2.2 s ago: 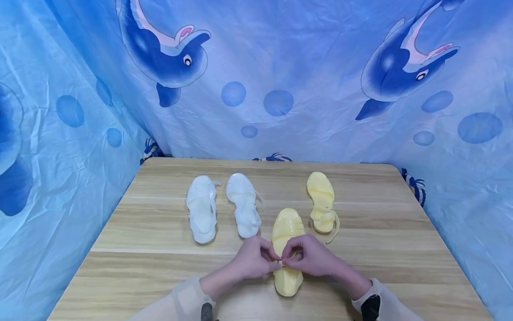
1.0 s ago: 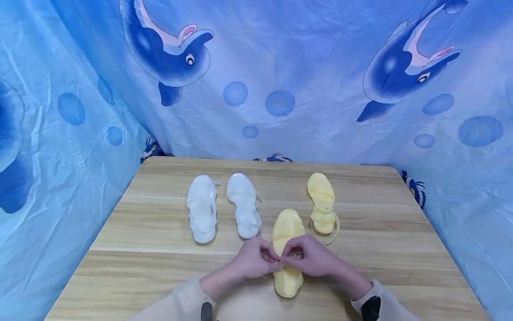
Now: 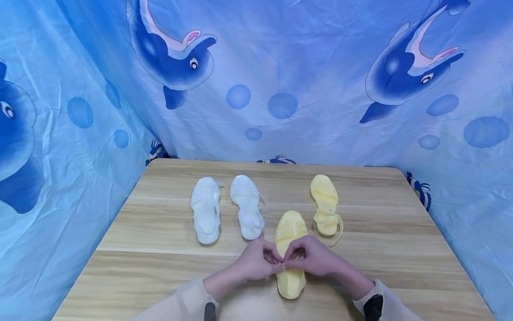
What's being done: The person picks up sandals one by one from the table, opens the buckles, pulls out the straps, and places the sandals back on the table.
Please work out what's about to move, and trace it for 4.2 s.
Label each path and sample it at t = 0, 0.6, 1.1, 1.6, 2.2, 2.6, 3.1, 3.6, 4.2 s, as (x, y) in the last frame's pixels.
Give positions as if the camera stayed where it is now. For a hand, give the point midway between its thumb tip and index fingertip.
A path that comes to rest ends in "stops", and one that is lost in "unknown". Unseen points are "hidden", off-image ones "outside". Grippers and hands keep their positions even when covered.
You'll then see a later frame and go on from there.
left hand: (279, 270) (278, 269) (278, 269) (278, 269) (278, 269) (277, 269) (278, 269) (278, 270) (282, 254)
right hand: (282, 268) (281, 267) (282, 266) (282, 266) (282, 266) (284, 267) (287, 268) (283, 266) (275, 254)

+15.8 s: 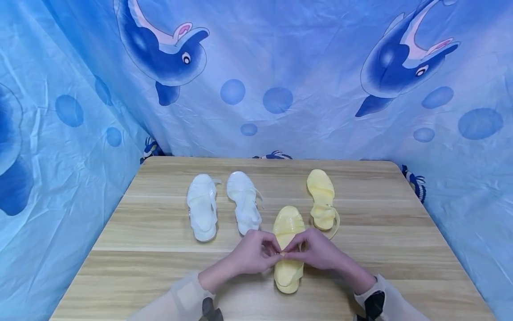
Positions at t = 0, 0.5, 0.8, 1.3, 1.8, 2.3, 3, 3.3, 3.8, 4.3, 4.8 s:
yellow sandal: (289, 249) (289, 249) (289, 249) (289, 249) (289, 249) (289, 249) (289, 244) (288, 211) (282, 199) stops
left hand: (277, 260) (278, 260) (279, 260) (279, 260) (278, 260) (279, 262) (287, 275) (285, 241) (279, 225) (315, 218) (318, 223)
right hand: (279, 259) (278, 259) (280, 259) (279, 259) (280, 259) (284, 251) (271, 214) (271, 185) (273, 174) (305, 166) (311, 169)

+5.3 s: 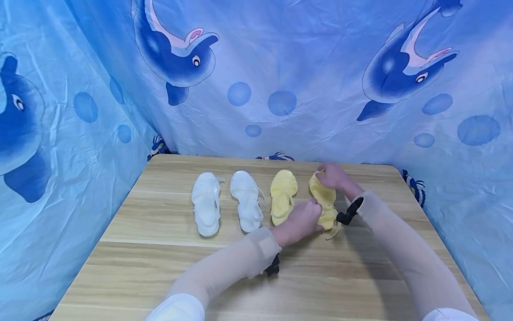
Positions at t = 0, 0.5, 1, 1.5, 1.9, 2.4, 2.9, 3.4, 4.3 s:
yellow sandal: (325, 202) (326, 204) (321, 226) (309, 252) (307, 258) (311, 258) (307, 253) (307, 252) (306, 248)
left hand: (317, 225) (315, 230) (306, 255) (288, 285) (288, 296) (291, 297) (282, 294) (283, 286) (304, 264)
right hand: (314, 171) (317, 173) (315, 189) (308, 212) (304, 220) (311, 221) (308, 213) (311, 220) (307, 271)

